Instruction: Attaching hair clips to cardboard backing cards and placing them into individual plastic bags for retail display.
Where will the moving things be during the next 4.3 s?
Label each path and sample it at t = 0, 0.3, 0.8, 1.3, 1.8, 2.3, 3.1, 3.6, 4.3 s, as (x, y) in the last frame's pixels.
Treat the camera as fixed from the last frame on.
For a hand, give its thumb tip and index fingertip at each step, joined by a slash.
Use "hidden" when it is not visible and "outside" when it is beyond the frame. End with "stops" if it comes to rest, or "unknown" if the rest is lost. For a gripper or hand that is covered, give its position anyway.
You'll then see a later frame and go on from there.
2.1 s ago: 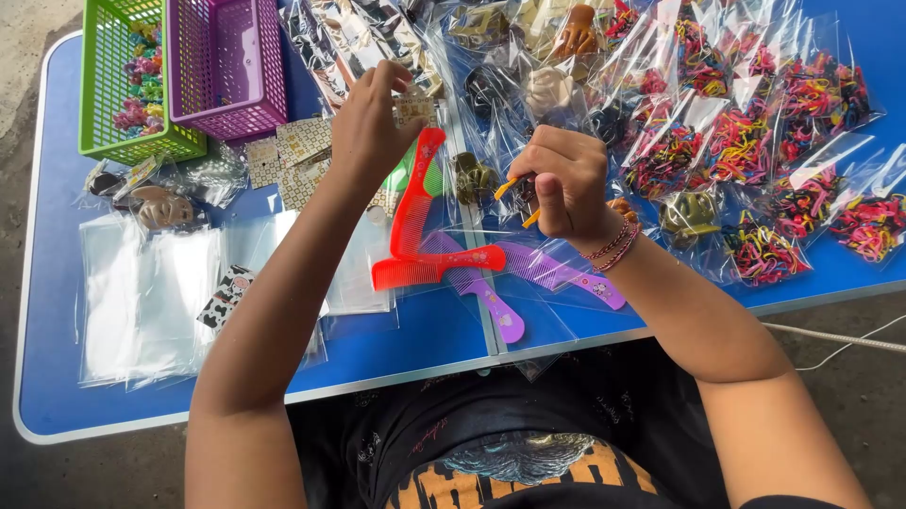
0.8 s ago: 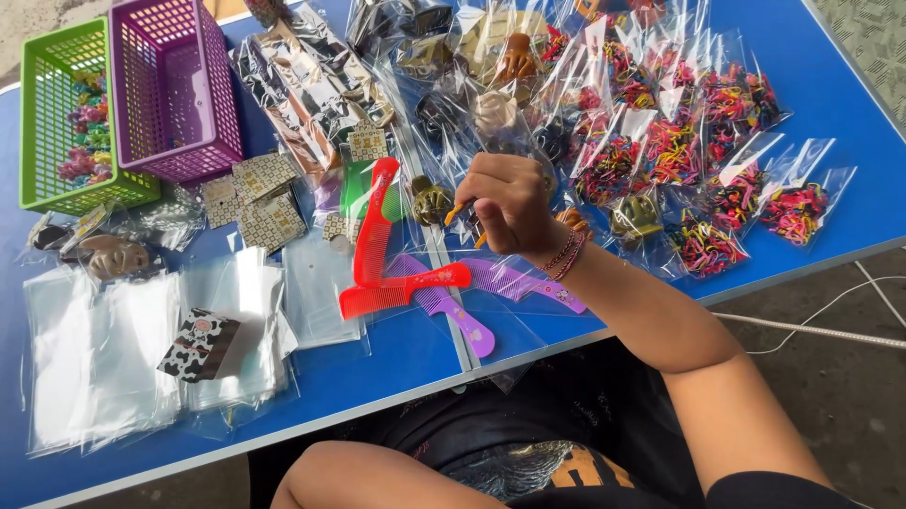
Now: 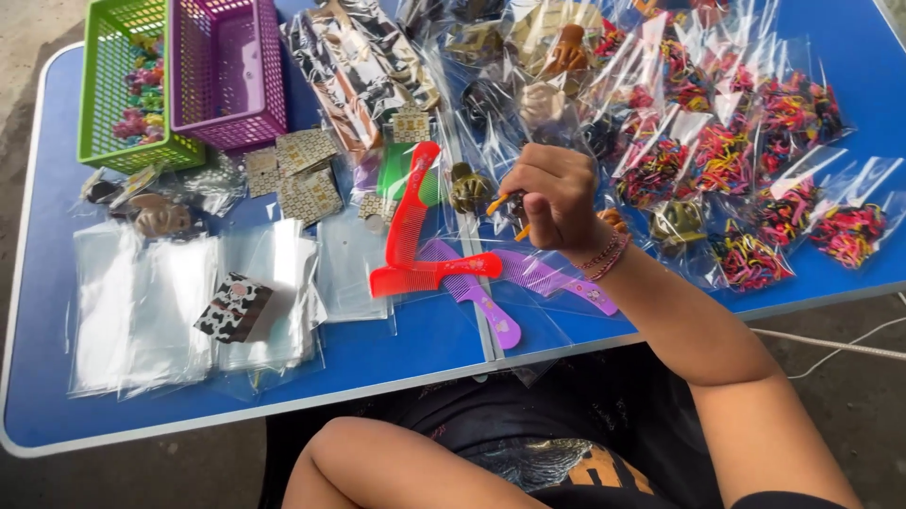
small yellow and black stapler: (512, 215) (522, 208) (530, 165) (538, 207) (534, 216) (529, 226) (526, 223) (522, 225) (521, 231)
large plastic pack of hair clips: (358, 71) (358, 71) (358, 71) (358, 71) (358, 71) (370, 67) (338, 58) (169, 35) (203, 42)
right hand: (533, 204)/(504, 200) (548, 190)/(509, 197) (507, 184)/(494, 145) (507, 190)/(500, 183) (508, 196)/(502, 194) (506, 207)/(495, 202) (496, 210)/(492, 205) (495, 215)/(489, 210) (515, 220)/(490, 216)

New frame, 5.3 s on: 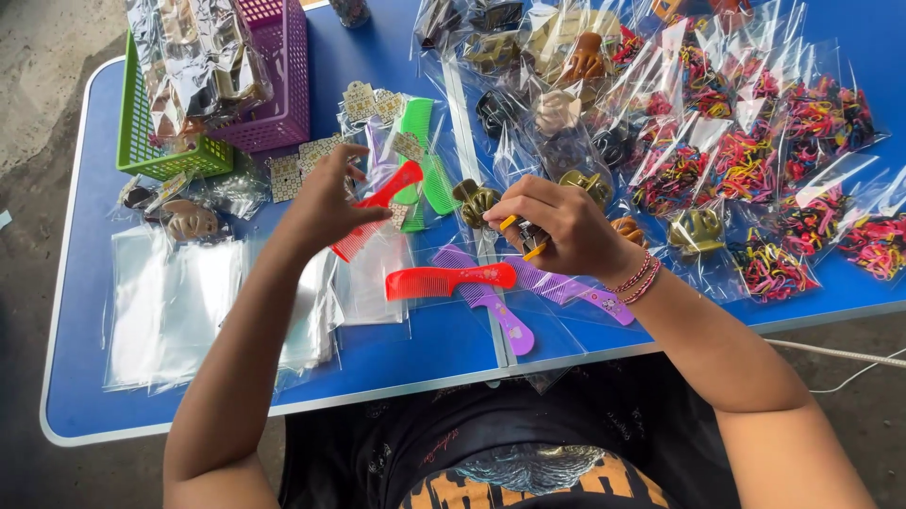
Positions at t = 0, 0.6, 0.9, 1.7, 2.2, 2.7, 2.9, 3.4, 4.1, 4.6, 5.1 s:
small yellow and black stapler: (524, 236) (525, 238) (522, 235) (554, 206) (536, 217) (527, 227) (521, 248) (526, 218) (520, 222) (528, 215) (528, 215)
red comb in clear bag: (377, 209) (400, 164) stops
red comb in clear bag: (450, 280) (450, 280) (461, 278) (413, 216) (467, 233) (493, 259) (490, 284) (490, 312) (475, 310) (490, 305) (485, 303)
left hand: (384, 217)/(366, 158) (389, 167)/(372, 150) (448, 299)/(454, 264) (381, 214)/(392, 208) (450, 247)/(459, 234) (449, 241)/(433, 203) (458, 246)/(458, 221) (470, 256)/(469, 238) (460, 248)/(459, 239) (465, 257)/(462, 239) (464, 248)/(465, 233)
right hand: (497, 224)/(493, 219) (497, 226)/(491, 221) (494, 223)/(490, 219) (516, 190)/(517, 188) (491, 237)/(501, 206) (486, 250)/(496, 241) (481, 274)/(485, 259) (482, 241)/(482, 218) (482, 250)/(477, 222) (488, 250)/(482, 219) (491, 248)/(482, 222)

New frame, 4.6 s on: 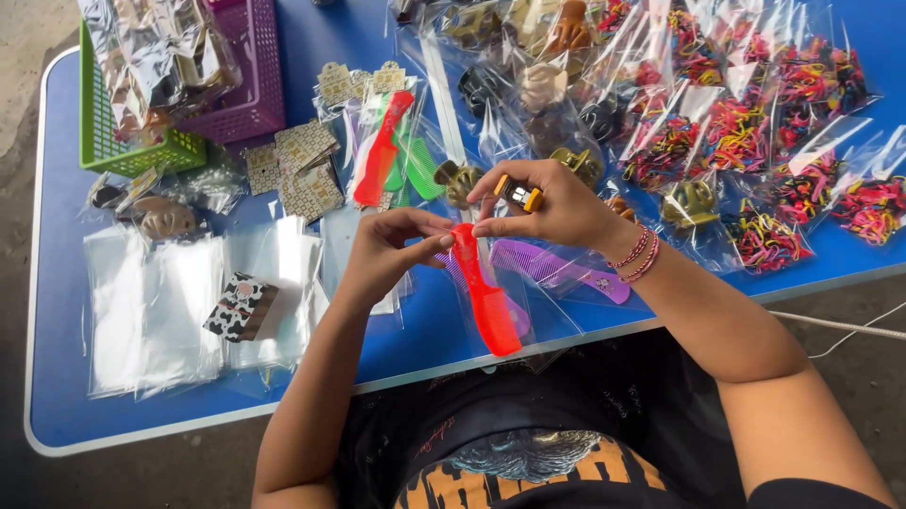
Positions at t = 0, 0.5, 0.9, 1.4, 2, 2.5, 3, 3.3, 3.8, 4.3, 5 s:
red comb in clear bag: (483, 290) (479, 288) (476, 288) (470, 276) (491, 291) (487, 290) (484, 291) (490, 295) (491, 301) (475, 300) (458, 304)
left hand: (455, 242)/(451, 223) (454, 232)/(453, 216) (452, 235)/(448, 219) (432, 226)/(433, 212) (455, 236)/(450, 220) (449, 225)/(449, 210) (442, 228)/(452, 216) (442, 233)/(456, 218) (454, 230)/(464, 209) (449, 225)/(452, 205) (423, 210)/(427, 191)
right hand: (479, 232)/(470, 201) (481, 231)/(470, 204) (481, 233)/(473, 205) (481, 218)/(480, 200) (483, 214)/(480, 193) (483, 205)/(479, 196) (488, 206)/(479, 197) (478, 229)/(472, 202) (475, 228)/(472, 205) (480, 218)/(476, 198) (482, 233)/(472, 204)

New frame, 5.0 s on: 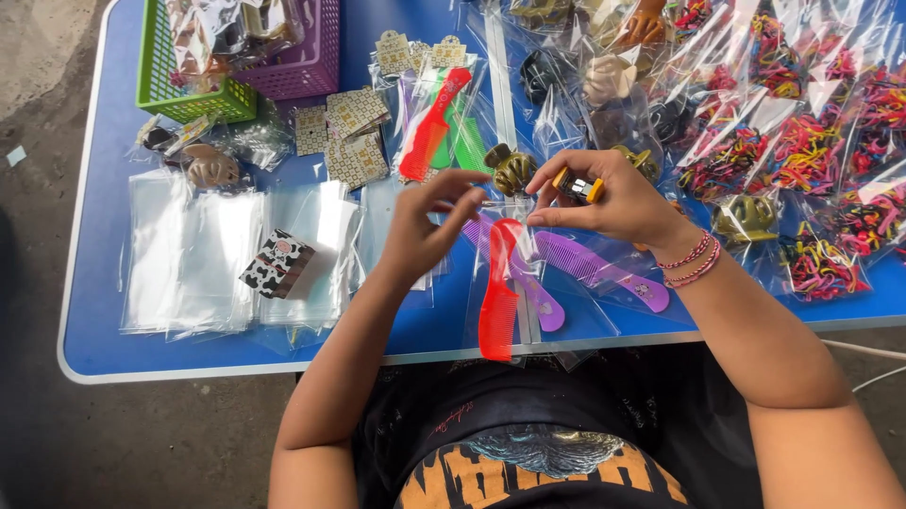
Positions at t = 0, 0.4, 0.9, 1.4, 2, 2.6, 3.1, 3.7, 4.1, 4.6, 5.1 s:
red comb in clear bag: (498, 290) (498, 285) (501, 285) (500, 285) (500, 283) (499, 282) (499, 280) (497, 278) (495, 279) (495, 280) (492, 265)
patterned cardboard backing card: (357, 112) (357, 112) (357, 112) (354, 106) (350, 108) (341, 106) (333, 79) (389, 97) (335, 100) (517, 173) (519, 173)
left hand: (475, 190)/(482, 172) (335, 150)/(334, 129) (349, 122)/(319, 111) (332, 112)/(313, 100) (323, 113)/(312, 100) (314, 110)/(303, 100) (310, 94)/(298, 84) (370, 124)/(360, 114) (313, 121)/(304, 112) (479, 173)/(471, 165) (492, 194)/(486, 185)
right hand: (532, 221)/(526, 190) (532, 218)/(528, 186) (535, 218)/(529, 187) (533, 217)/(528, 185) (534, 216)/(529, 186) (533, 215)/(529, 186) (534, 213)/(529, 184) (532, 211)/(529, 186) (531, 211)/(528, 187) (529, 210)/(531, 189) (533, 198)/(539, 178)

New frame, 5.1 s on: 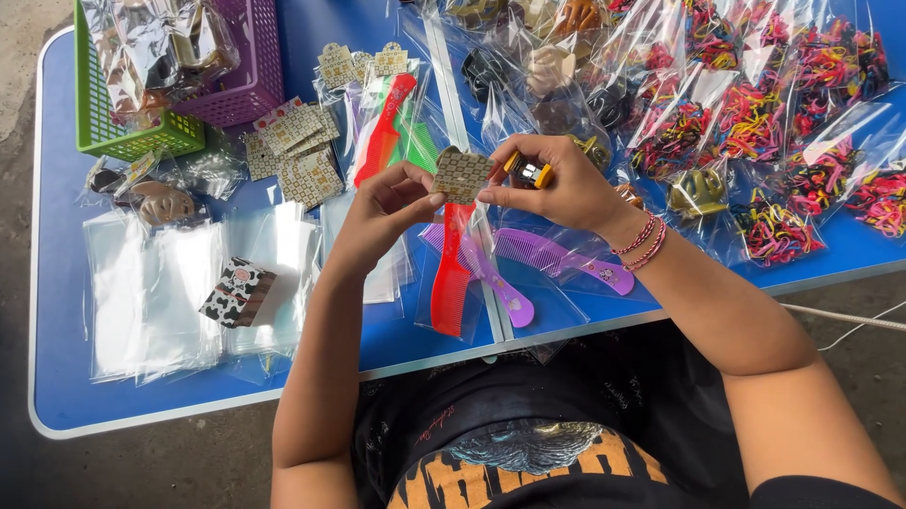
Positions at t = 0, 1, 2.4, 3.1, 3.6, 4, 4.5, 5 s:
small yellow and black stapler: (528, 170) (551, 168) (536, 187) (536, 190) (524, 203) stops
red comb in clear bag: (453, 269) (450, 277) (434, 265) (421, 295) stops
patterned cardboard backing card: (463, 175) (472, 176) (475, 177) (470, 195) (467, 200) (466, 192) (464, 194) (464, 203)
left hand: (443, 198)/(437, 189) (461, 210)/(459, 196) (442, 182)/(445, 167) (459, 202)/(460, 200) (452, 202)/(455, 211) (462, 207)/(462, 226) (461, 209)/(459, 235) (463, 212)/(461, 236)
right hand: (483, 197)/(486, 178) (492, 170)/(505, 146) (485, 184)/(494, 179) (478, 188)/(495, 192) (472, 207)/(490, 212) (476, 194)/(491, 204) stops

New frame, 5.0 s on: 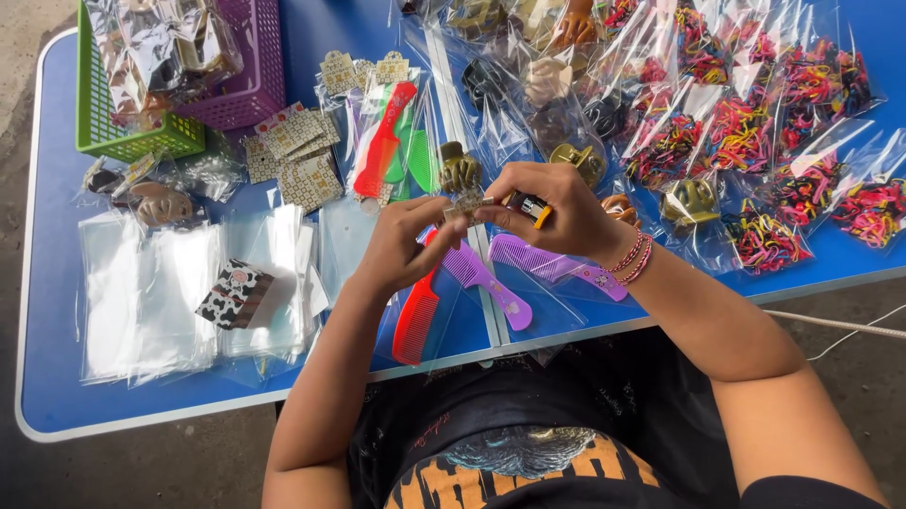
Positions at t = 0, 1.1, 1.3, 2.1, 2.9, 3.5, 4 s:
small yellow and black stapler: (528, 208) (542, 179) (543, 177) (559, 154) (539, 171) stops
red comb in clear bag: (420, 298) (420, 299) (416, 297) (455, 290) (460, 289) stops
patterned cardboard backing card: (466, 208) (476, 175) (474, 174) (500, 142) (482, 175) (477, 179) (476, 185)
left hand: (465, 217)/(462, 240) (444, 244)/(429, 206) (433, 235)/(429, 209) (461, 214)/(468, 204) (449, 211)/(477, 210) (434, 216)/(467, 199) (447, 219)/(456, 204)
right hand: (480, 206)/(487, 211) (491, 172)/(493, 165) (487, 175)/(487, 170) (510, 155)/(510, 138) (492, 198)/(490, 155) (488, 204)/(488, 166) (485, 205)/(484, 170)

